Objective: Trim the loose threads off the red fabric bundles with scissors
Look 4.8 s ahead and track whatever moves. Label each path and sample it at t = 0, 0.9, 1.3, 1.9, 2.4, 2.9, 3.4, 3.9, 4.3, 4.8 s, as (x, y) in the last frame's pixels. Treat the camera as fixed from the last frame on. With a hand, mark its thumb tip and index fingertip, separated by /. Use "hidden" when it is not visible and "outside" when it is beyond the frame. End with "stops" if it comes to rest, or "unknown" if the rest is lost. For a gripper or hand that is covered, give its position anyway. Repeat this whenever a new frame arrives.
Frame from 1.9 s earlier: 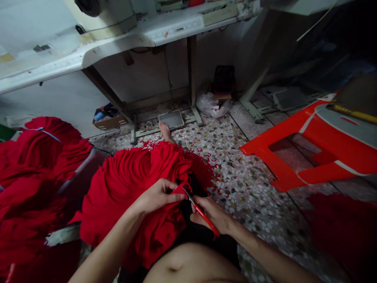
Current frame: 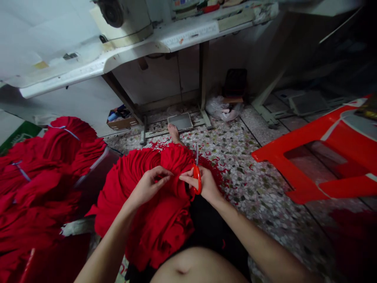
red-handled scissors: (197, 171) (199, 160) (207, 192) (202, 204) (209, 210) (207, 207) (205, 211) (209, 202) (201, 195) (211, 194)
left hand: (171, 178)/(174, 177) (176, 180)/(172, 184) (182, 180)/(181, 182) (186, 186)/(185, 189) (191, 188)/(189, 191) (193, 190)/(192, 194) unknown
right hand: (181, 176)/(190, 178) (181, 165)/(192, 171) (195, 198)/(203, 199) (190, 211)/(201, 210) (199, 214)/(207, 215) (196, 212)/(207, 215) (195, 219)/(205, 217) (197, 210)/(208, 210) (189, 201)/(199, 203) (196, 199)/(206, 201)

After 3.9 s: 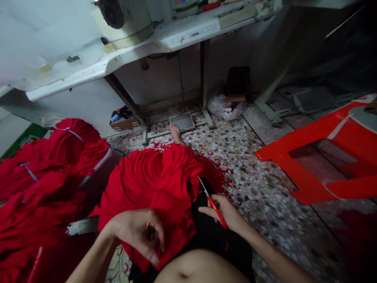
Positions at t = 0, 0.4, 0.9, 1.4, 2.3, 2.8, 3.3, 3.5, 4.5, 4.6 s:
red-handled scissors: (211, 202) (203, 195) (213, 194) (213, 179) (206, 209) (210, 214) (209, 215) (215, 206) (244, 175) (233, 181)
left hand: (158, 260)/(163, 252) (172, 176)/(172, 176) (187, 185)/(182, 185) (196, 206)/(186, 214) (190, 190)/(189, 194) (191, 193)/(189, 198) (195, 204)/(190, 212) (179, 233)/(175, 237) (184, 173)/(183, 174) (186, 175)/(183, 176)
right hand: (199, 210)/(210, 210) (190, 201)/(201, 204) (197, 200)/(208, 201) (189, 190)/(203, 191) (197, 214)/(203, 215) (199, 221)/(208, 222) (195, 224)/(209, 222) (200, 211)/(213, 214) (229, 174)/(237, 177) (217, 183)/(225, 183)

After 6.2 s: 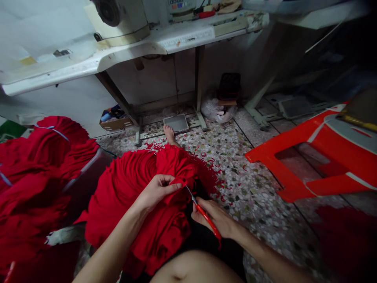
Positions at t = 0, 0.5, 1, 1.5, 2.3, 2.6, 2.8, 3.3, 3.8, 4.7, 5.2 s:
red-handled scissors: (200, 209) (200, 207) (201, 210) (208, 201) (189, 204) (209, 194) (206, 199) (206, 206) (204, 201) (197, 206) (195, 205)
left hand: (184, 185)/(183, 188) (187, 188)/(185, 192) (194, 195)/(192, 199) (164, 257)/(165, 257) (167, 169)/(166, 168) (166, 171)/(164, 169) (169, 175)/(167, 174) (179, 193)/(180, 192) (171, 210)/(174, 204) (182, 186)/(180, 189) (181, 186)/(178, 190)
right hand: (190, 214)/(196, 216) (188, 213)/(200, 215) (189, 215)/(197, 214) (194, 207)/(205, 209) (172, 214)/(182, 218) (194, 199)/(204, 203) (195, 203)/(202, 207) (197, 206)/(199, 216) (192, 204)/(198, 212) (187, 211)/(193, 214) (186, 211)/(193, 213)

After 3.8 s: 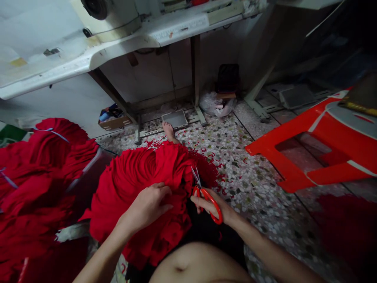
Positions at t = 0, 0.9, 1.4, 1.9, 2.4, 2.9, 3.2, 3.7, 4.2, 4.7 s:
red-handled scissors: (203, 194) (196, 200) (195, 199) (195, 199) (196, 202) (206, 195) (199, 178) (233, 163) (199, 197) (193, 195)
left hand: (171, 204)/(173, 199) (179, 181)/(178, 184) (178, 181)/(177, 185) (180, 183)/(178, 188) (186, 190)/(184, 196) (159, 221)/(160, 223) (164, 169)/(163, 167) (165, 170)/(163, 166) (178, 174)/(175, 177) (181, 178)/(179, 182)
right hand: (191, 198)/(197, 205) (186, 205)/(192, 207) (185, 205)/(193, 206) (184, 207)/(197, 208) (185, 210)/(194, 207) (193, 200)/(204, 201) (184, 183)/(192, 184) (223, 157)/(224, 161) (191, 200)/(196, 205) (183, 199)/(191, 200)

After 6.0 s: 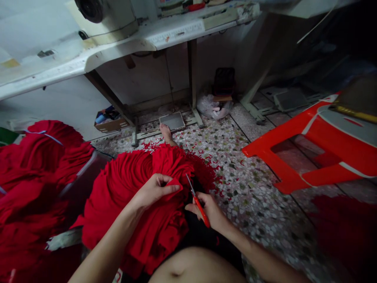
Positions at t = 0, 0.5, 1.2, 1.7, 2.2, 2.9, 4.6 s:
red-handled scissors: (197, 201) (193, 204) (197, 181) (194, 181) (192, 149) (203, 202) hidden
left hand: (183, 187)/(178, 193) (182, 186)/(178, 192) (154, 203)/(152, 210) (166, 182)/(169, 182) (173, 182)/(170, 183) (183, 181)/(183, 183) (182, 201)/(183, 204)
right hand: (184, 206)/(195, 209) (182, 209)/(192, 210) (188, 181)/(193, 190) (181, 185)/(189, 188) (175, 153)/(182, 156) (194, 207)/(201, 208) unknown

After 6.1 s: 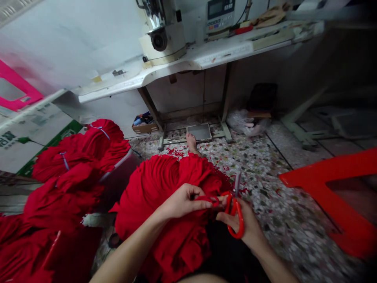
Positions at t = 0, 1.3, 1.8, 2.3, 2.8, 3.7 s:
red-handled scissors: (235, 206) (226, 228) (228, 235) (238, 213) (205, 220) (232, 231)
left hand: (213, 207)/(204, 209) (216, 209)/(213, 210) (221, 216)/(216, 218) (188, 241)/(183, 246) (195, 188)/(199, 187) (209, 197)/(206, 200)
right hand: (214, 214)/(221, 208) (214, 234)/(229, 239) (214, 236)/(224, 237) (220, 214)/(226, 220) (186, 232)/(194, 234) (223, 230)/(225, 238)

